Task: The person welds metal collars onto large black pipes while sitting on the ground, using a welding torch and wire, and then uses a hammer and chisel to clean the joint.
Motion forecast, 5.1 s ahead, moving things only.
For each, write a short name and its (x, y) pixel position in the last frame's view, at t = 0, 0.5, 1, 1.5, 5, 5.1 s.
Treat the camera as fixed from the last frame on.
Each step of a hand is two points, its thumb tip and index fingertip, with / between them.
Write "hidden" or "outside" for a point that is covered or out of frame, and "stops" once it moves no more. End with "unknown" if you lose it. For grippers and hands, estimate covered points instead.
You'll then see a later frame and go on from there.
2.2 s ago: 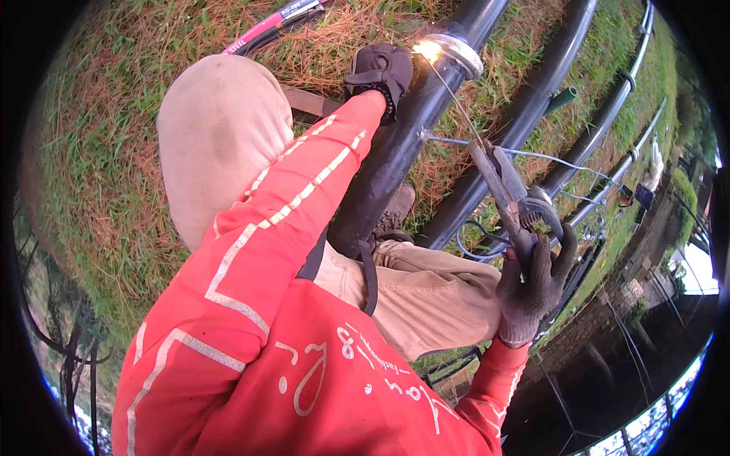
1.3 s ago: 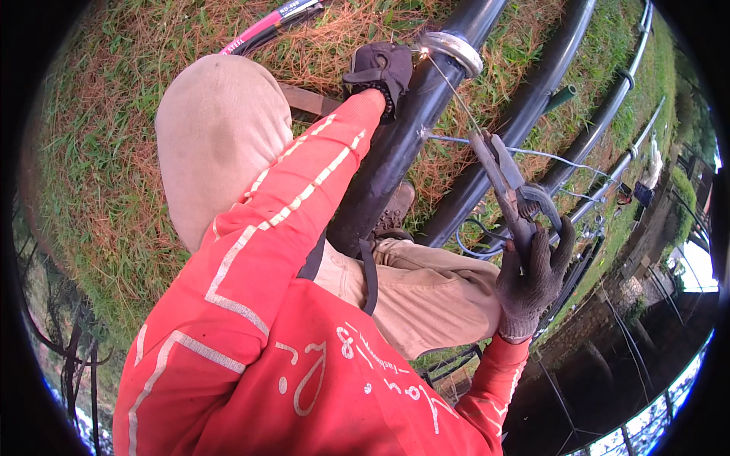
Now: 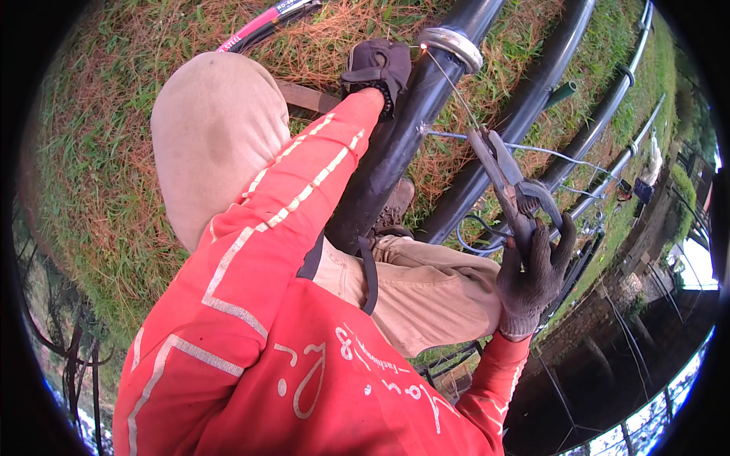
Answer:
welding electrode holder with rod: (509, 188) (510, 190) (506, 191) (516, 211) (518, 193) (518, 197)
thin metal filler rod: (414, 47) (416, 49) (416, 29) (415, 8) hidden hidden
left hand: (397, 46)/(392, 56) (397, 38)/(388, 54) (376, 29)/(382, 29) (366, 51)/(355, 56) unknown
right hand: (518, 242)/(542, 214) (520, 242)/(543, 215) (518, 245)/(544, 223) (524, 258)/(548, 241) (523, 239)/(548, 220) (524, 242)/(548, 224)

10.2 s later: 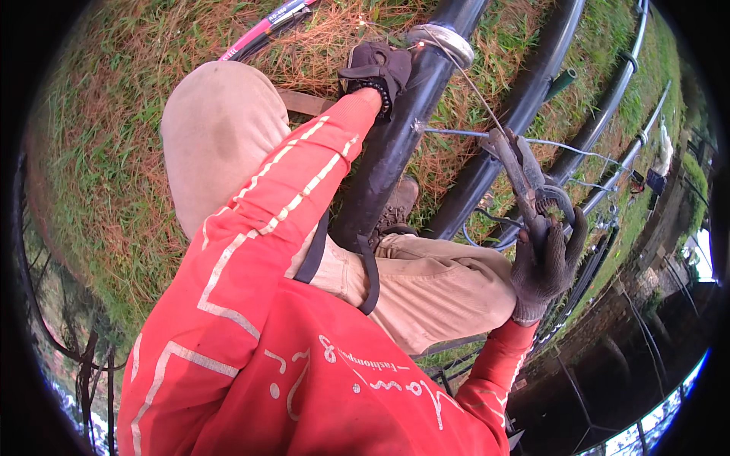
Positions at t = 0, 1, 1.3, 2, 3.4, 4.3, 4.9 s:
welding electrode holder with rod: (526, 186) (525, 186) (521, 185) (514, 182) (522, 180) stops
thin metal filler rod: (413, 47) (392, 64) (393, 82) (399, 81) (400, 80) (400, 79) (393, 75)
left hand: (399, 52)/(390, 61) (400, 106)/(395, 85) (399, 106)/(399, 98) (394, 103)/(397, 101) (388, 103)/(397, 102) (394, 106)/(398, 108) (389, 104)/(390, 101)

